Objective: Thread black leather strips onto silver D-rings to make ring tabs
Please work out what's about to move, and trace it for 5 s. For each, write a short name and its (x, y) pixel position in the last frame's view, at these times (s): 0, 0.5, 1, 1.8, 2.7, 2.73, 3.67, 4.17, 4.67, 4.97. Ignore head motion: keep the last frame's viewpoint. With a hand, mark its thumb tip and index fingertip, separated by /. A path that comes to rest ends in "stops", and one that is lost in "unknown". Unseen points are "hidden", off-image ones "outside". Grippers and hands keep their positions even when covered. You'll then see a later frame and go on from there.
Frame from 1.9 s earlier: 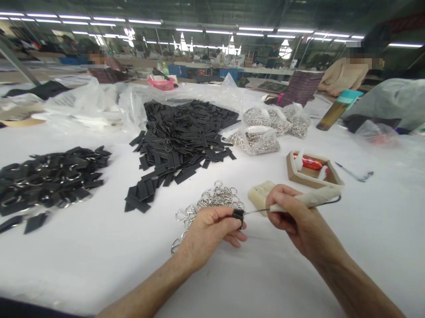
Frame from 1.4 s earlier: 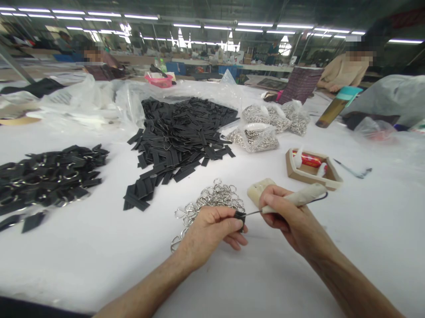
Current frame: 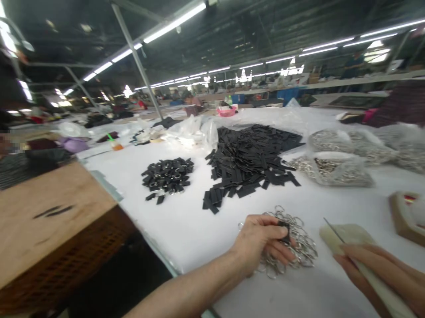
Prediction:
awl with white wrapped handle: hidden hidden (348, 298) (340, 290) (346, 313) (346, 314) (336, 295) (342, 310) (351, 312) (345, 307)
bunch of black leather strips: (214, 198) (214, 198) (225, 195) (232, 214) (228, 227) (228, 228) (224, 222) stops
left hand: (290, 230)/(285, 232) (189, 185)/(186, 179) (235, 205)/(229, 188) (265, 191)/(256, 173) (239, 206)/(240, 197) (237, 206)/(239, 196) (228, 179)/(225, 176) (174, 207)/(173, 212) unknown

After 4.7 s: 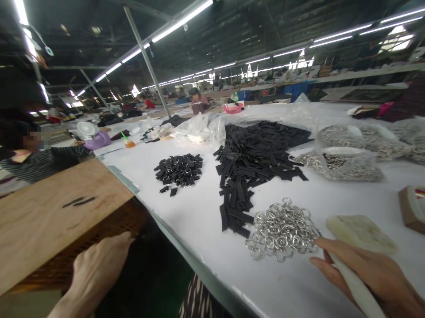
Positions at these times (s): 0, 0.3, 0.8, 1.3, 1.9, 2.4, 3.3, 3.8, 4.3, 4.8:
awl with white wrapped handle: (355, 284) (350, 282) (342, 275) (351, 301) (263, 281) (258, 255) (281, 270) (360, 228) (351, 226) (353, 221)
black leather strip: hidden hidden (222, 181) (218, 171) (253, 182) (254, 184) (271, 186) (294, 213) (307, 229) (303, 221)
silver D-ring: hidden hidden hidden hidden hidden hidden hidden (319, 217) (316, 218) (305, 219)
right hand: (323, 260)/(318, 245) (326, 255)/(317, 245) (321, 253)/(314, 244) (319, 262)/(307, 248) (258, 255)/(249, 255) (252, 244)/(252, 244) (282, 249)/(272, 251) (323, 212)/(333, 210) (322, 209)/(330, 208) (324, 207)/(331, 210)

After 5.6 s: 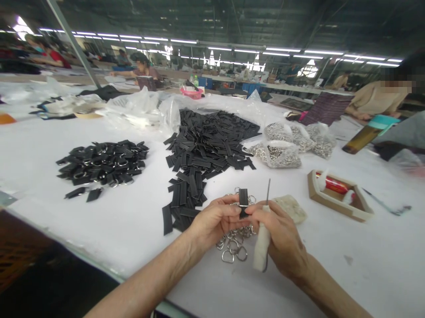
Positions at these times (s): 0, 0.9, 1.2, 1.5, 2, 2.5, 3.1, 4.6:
awl with white wrapped handle: (262, 240) (276, 220) (276, 219) (274, 218) (274, 219) (272, 219) (273, 219) (360, 208)
silver D-ring: (244, 207) (249, 211) hidden hidden hidden hidden hidden (245, 222)
left hand: (243, 210)/(242, 200) (255, 213)/(255, 214) (254, 212)/(255, 215) (255, 213)/(252, 217) (252, 213)/(253, 218) (256, 215)/(261, 213) (255, 213)/(255, 218) (254, 209)/(252, 217)
right hand: (256, 219)/(249, 225) (259, 209)/(263, 207) (257, 208)/(263, 207) (256, 208)/(263, 207) (256, 212)/(262, 207) (255, 211)/(260, 208) (256, 208)/(260, 207) (312, 197)/(317, 203)

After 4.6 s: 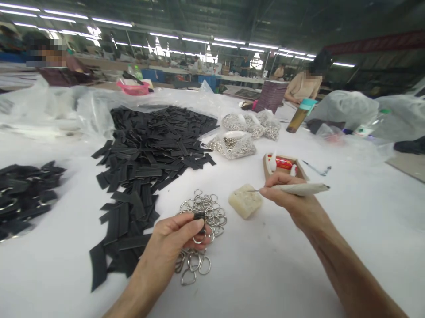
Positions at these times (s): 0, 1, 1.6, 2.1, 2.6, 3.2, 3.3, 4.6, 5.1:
awl with white wrapped handle: (297, 189) (279, 188) (296, 191) (281, 198) (275, 200) (291, 199) (291, 199) hidden (244, 256)
black leather strip: (199, 221) (213, 218) (214, 220) (221, 226) (223, 229) (220, 234) (220, 233) hidden hidden
silver D-ring: (199, 238) (213, 232) (214, 234) (220, 239) (222, 244) (218, 250) (217, 250) hidden hidden
left hand: (207, 220)/(208, 227) (218, 217)/(220, 224) (220, 220)/(225, 225) (225, 228)/(233, 232) (227, 230)/(235, 236) (226, 231)/(230, 242) (225, 230)/(229, 242) (105, 259)/(119, 245) (143, 289)/(162, 282)
right hand: (261, 189)/(267, 192) (256, 195)/(262, 200) (262, 191)/(272, 203) (246, 202)/(259, 212) (241, 208)/(253, 216) (254, 200)/(265, 211) (254, 200)/(264, 212) unknown

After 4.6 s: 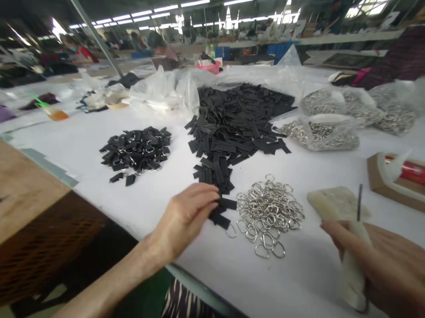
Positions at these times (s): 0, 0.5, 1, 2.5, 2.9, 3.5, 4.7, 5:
awl with white wrapped handle: hidden (338, 261) hidden (314, 257) (322, 221) (336, 195) (321, 207) (306, 210)
black leather strip: (227, 204) (227, 204) (227, 204) hidden (254, 199) (294, 190) (296, 209) (287, 209)
silver D-ring: (231, 231) (231, 231) (234, 217) hidden (250, 186) (280, 180) (268, 187) (271, 192)
left hand: (209, 201)/(215, 196) (225, 234)/(238, 236) (227, 219)/(234, 224) (222, 220)/(231, 223) (260, 194)/(254, 192) (289, 189)/(288, 189) (273, 184)/(271, 187) (278, 189)/(277, 189)

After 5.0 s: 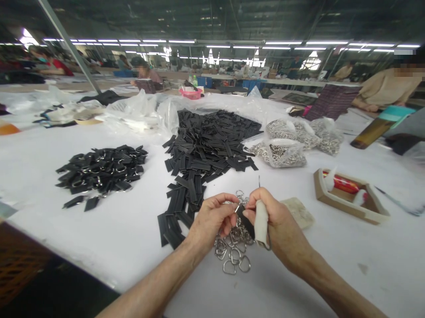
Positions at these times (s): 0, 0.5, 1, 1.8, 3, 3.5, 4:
awl with white wrapped handle: (261, 221) (263, 225) (258, 231) (263, 219) (262, 225) (271, 215) (264, 224)
black leather strip: (246, 222) (249, 228) (243, 223) (248, 221) (251, 235) (248, 228) (239, 217)
silver D-ring: (237, 208) (239, 214) (236, 213) (239, 207) (244, 217) (242, 216) (235, 207)
left hand: (240, 204)/(240, 204) (239, 214)/(246, 217) (236, 213)/(245, 215) (244, 204)/(245, 224) (247, 224)/(243, 216) (245, 222)/(242, 212) (239, 207)/(234, 200)
right hand: (247, 211)/(251, 214) (250, 219)/(252, 219) (246, 216)/(249, 220) (248, 213)/(254, 215) (249, 225)/(253, 220) (249, 212)/(258, 213) (244, 219)/(254, 221)

